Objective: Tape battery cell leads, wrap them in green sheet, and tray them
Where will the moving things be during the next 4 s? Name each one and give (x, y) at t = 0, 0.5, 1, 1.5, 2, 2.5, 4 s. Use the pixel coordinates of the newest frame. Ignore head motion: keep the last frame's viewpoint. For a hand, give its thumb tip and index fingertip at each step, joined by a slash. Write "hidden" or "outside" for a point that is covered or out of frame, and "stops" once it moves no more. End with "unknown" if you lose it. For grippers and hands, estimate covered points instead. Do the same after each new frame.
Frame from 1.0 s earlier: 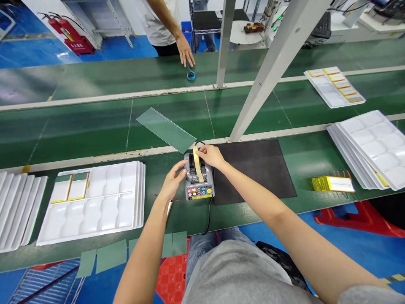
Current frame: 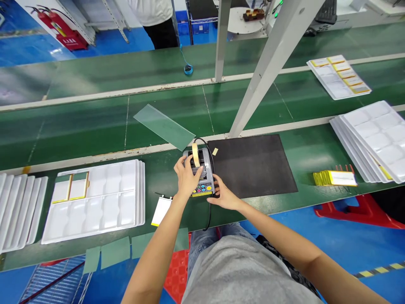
grey tape dispenser roller cover: (197, 172) (197, 173) (192, 170) (190, 169) (187, 169) (182, 170) (183, 170)
left hand: (201, 167)/(193, 156) (199, 166)/(193, 156) (194, 164)/(190, 156) (192, 163)/(189, 156) (187, 162)/(189, 157) (176, 168)/(180, 162) (204, 190)/(185, 184)
right hand: (208, 198)/(213, 175) (203, 191)/(212, 174) (203, 190)/(211, 175) (203, 190)/(211, 174) (210, 182)/(214, 168) (192, 159)/(190, 145) (190, 156)/(191, 148)

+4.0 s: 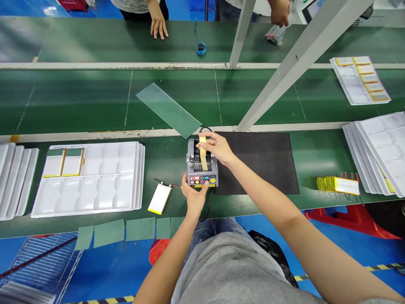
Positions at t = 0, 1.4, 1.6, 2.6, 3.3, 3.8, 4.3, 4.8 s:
grey tape dispenser roller cover: (189, 158) (202, 164) stops
left hand: (207, 182)/(188, 174) (217, 182)/(215, 165) (211, 180)/(211, 164) (203, 204)/(202, 199) (213, 204)/(213, 201) (216, 204)/(215, 200) (208, 194)/(209, 192) (208, 199)/(211, 199)
right hand: (199, 144)/(200, 136) (206, 141)/(208, 132) (217, 149)/(219, 142) (220, 181)/(217, 173) (208, 182)/(214, 171) (211, 178)/(213, 172) (212, 179)/(213, 172) (208, 182)/(213, 172)

